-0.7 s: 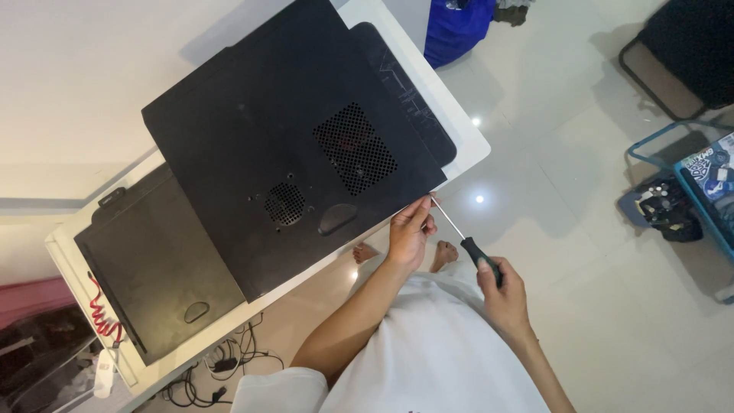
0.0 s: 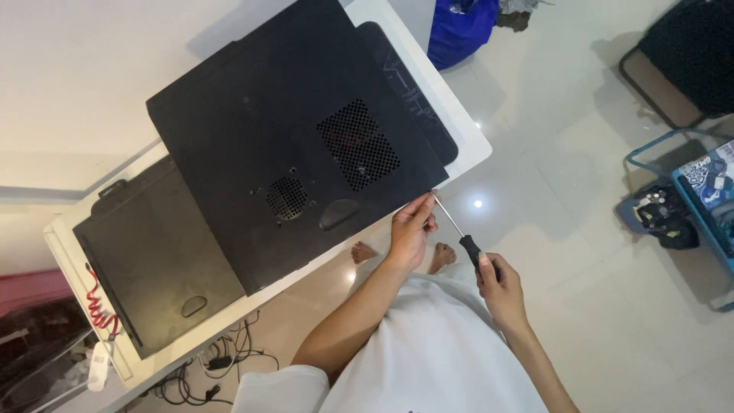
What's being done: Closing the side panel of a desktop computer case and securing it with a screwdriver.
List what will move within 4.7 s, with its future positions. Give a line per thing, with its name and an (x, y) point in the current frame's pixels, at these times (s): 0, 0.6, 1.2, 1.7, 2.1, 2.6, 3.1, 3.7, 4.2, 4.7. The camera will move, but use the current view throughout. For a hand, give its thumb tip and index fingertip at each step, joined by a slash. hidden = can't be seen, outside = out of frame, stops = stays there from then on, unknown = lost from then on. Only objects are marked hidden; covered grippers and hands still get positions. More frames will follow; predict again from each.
screwdriver with black and green handle: (468, 243) (467, 243) (465, 241) (467, 241) (466, 244) (464, 246) (446, 252) (461, 247) (466, 246) (459, 249)
left hand: (432, 199)/(433, 190) (438, 199)/(442, 195) (436, 196)/(437, 196) (440, 197)/(444, 199) (445, 205)/(453, 206) (448, 206)/(448, 214) (452, 213)/(436, 226) (452, 216)/(454, 217) (453, 216)/(460, 218) (450, 215)/(452, 218)
right hand: (484, 254)/(470, 273) (471, 266)/(479, 258) (470, 265)/(483, 255) (483, 259)/(474, 262) (482, 256)/(467, 268) (474, 262)/(468, 264) (465, 277)/(473, 262) (481, 259)/(465, 261) (487, 257)/(464, 271) (470, 259)/(458, 271)

